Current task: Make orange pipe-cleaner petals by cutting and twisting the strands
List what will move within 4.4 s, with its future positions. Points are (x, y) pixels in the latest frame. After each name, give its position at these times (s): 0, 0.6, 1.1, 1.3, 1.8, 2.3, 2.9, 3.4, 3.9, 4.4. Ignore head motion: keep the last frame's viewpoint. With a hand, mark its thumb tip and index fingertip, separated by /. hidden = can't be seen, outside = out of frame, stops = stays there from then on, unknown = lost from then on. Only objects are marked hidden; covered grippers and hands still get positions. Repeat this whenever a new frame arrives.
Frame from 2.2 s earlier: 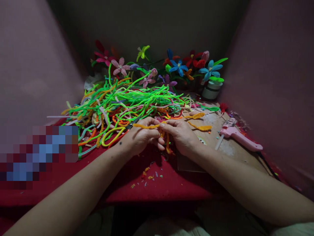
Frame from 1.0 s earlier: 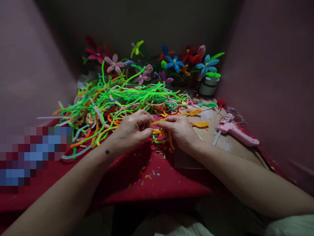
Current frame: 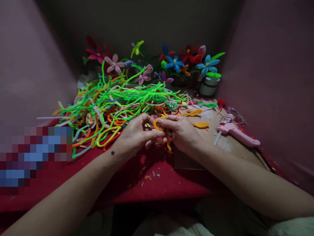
orange pipe cleaner: (158, 125) (160, 126) (160, 127) (162, 122) (161, 122) (151, 110) (155, 110) (154, 110) (153, 110) (158, 114)
left hand: (166, 133)/(156, 127) (163, 137)/(161, 133) (164, 138)/(163, 139) (163, 133)/(162, 136) (164, 129)/(162, 133) (148, 115)/(148, 117) (152, 118)/(150, 119) (152, 118)/(149, 120) (153, 119)/(150, 122) (161, 126)/(158, 130)
right hand: (157, 122)/(158, 124) (160, 118)/(162, 121) (159, 118)/(161, 122) (162, 115)/(163, 118) (161, 116)/(164, 119) (155, 126)/(156, 126) (155, 132)/(154, 127) (151, 131)/(155, 128) (155, 124)/(160, 123) (159, 116)/(164, 119)

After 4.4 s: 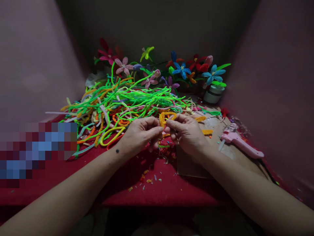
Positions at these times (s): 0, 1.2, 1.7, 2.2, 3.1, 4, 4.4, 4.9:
orange pipe cleaner: (165, 118) (168, 132) (165, 129) (164, 129) (163, 121) (163, 127) (165, 127) (163, 135)
left hand: (167, 130)/(164, 134) (165, 138)/(160, 140) (159, 139)/(153, 143) (158, 139)/(153, 139) (163, 129)/(155, 137) (165, 134)/(155, 143) (163, 133)/(160, 132) (162, 128)/(162, 130)
right hand: (167, 120)/(170, 123) (169, 120)/(171, 124) (171, 119)/(172, 124) (170, 118)/(175, 125) (167, 118)/(167, 126) (163, 126)/(162, 129) (159, 129)/(160, 134) (156, 137)/(158, 143)

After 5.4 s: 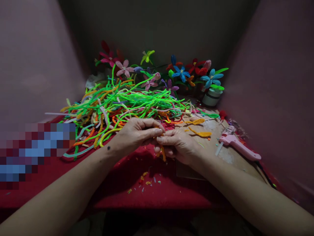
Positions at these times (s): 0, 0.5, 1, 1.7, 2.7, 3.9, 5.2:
orange pipe cleaner: (162, 146) (159, 140) (161, 137) (159, 135) (158, 131) (162, 134) (160, 130)
left hand: (163, 131)/(163, 134) (159, 130)/(156, 138) (163, 130)/(160, 134) (160, 129)/(158, 134) (161, 130)/(158, 129) (161, 131)/(164, 130) (161, 129)/(159, 131)
right hand: (156, 140)/(157, 145) (153, 140)/(158, 148) (157, 139)/(162, 145) (154, 137)/(161, 146) (160, 132)/(161, 140) (156, 139)/(164, 147) (158, 136)/(161, 134)

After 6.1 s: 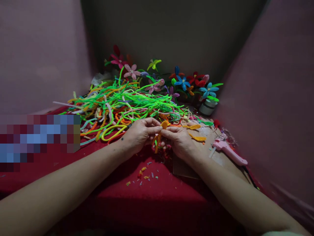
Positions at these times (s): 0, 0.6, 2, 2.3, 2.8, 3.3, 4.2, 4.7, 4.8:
orange pipe cleaner: (163, 127) (158, 147) (161, 143) (159, 144) (166, 125) (165, 128) (164, 127) (162, 128) (162, 129)
left hand: (164, 129)/(159, 128) (166, 131)/(166, 132) (168, 128)/(164, 132) (163, 130)/(161, 133) (165, 129)/(161, 130) (161, 133)/(160, 136) (166, 130)/(164, 130) (166, 131)/(160, 136) (165, 132)/(159, 136)
right hand: (160, 132)/(161, 136) (156, 138)/(161, 143) (160, 138)/(167, 143) (159, 141)/(163, 144) (162, 130)/(165, 133) (161, 130)/(168, 135) (165, 128)/(169, 133) (167, 124)/(166, 131) (167, 125)/(165, 132)

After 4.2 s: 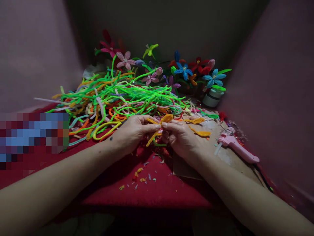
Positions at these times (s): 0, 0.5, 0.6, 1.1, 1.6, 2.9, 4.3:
left hand: (164, 127)/(162, 127) (164, 128)/(158, 133) (163, 129)/(157, 133) (163, 128)/(157, 133) (162, 128)/(158, 132) (160, 126)/(155, 132) (161, 130)/(155, 137)
right hand: (163, 123)/(168, 129) (165, 119)/(164, 127) (165, 120)/(164, 128) (164, 128)/(164, 119) (166, 129)/(166, 119) (161, 123)/(162, 127) (164, 121)/(166, 133)

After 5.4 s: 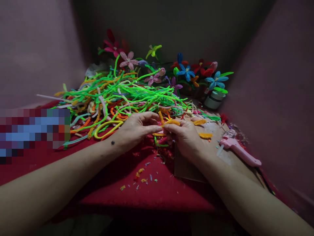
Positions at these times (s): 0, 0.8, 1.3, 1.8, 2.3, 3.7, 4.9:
orange pipe cleaner: (165, 123) (167, 125) (162, 129) (160, 131) (157, 133) (219, 118) (202, 125)
left hand: (164, 129)/(164, 125) (160, 128)/(163, 131) (160, 132)/(156, 136) (161, 134)/(160, 134) (160, 123)/(158, 142) (204, 121)/(199, 120) (151, 135)/(150, 137)
right hand: (165, 126)/(166, 131) (163, 128)/(166, 132) (163, 130)/(161, 133) (165, 133)/(171, 137) (160, 134)/(158, 136) (146, 156)/(154, 157) (164, 126)/(161, 130)

